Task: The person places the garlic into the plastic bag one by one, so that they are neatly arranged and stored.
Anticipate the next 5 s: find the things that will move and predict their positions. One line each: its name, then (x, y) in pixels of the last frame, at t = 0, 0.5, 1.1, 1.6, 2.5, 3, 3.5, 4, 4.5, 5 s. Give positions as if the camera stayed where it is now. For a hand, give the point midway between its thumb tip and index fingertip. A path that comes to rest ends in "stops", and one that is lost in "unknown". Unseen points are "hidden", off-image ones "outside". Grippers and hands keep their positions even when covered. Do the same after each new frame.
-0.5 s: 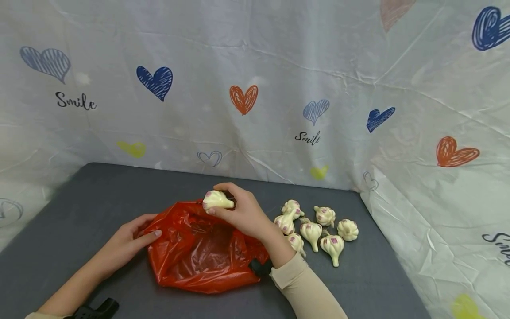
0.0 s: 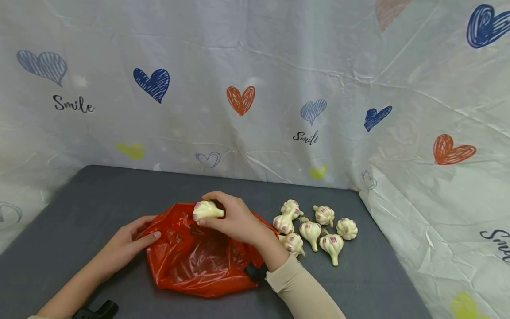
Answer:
white garlic bulb: (206, 211) (201, 218) (200, 225) stops
right hand: (198, 211) (192, 218) (191, 224) stops

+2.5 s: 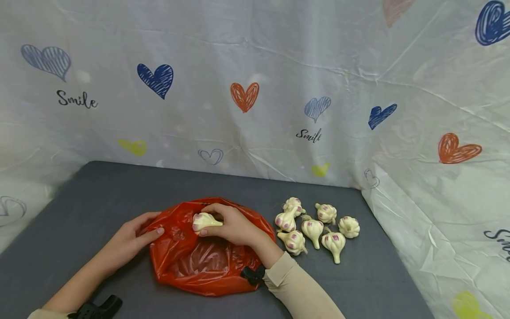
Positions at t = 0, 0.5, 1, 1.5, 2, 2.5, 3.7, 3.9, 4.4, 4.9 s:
right hand: (198, 222) (198, 222) (198, 222) (198, 222) (197, 222) (195, 222) (202, 212) (205, 209) (210, 206) (222, 203)

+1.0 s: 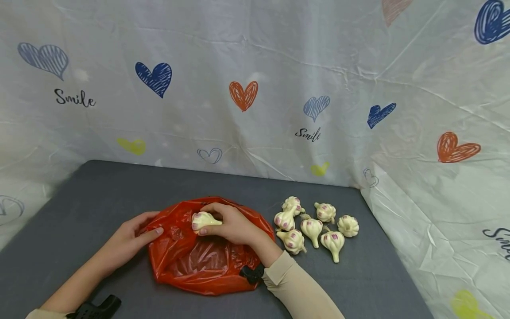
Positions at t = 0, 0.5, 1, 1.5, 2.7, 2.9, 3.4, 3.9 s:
right hand: (197, 222) (197, 221) (196, 221) (194, 221) (201, 211) (204, 209) (209, 205) (221, 203)

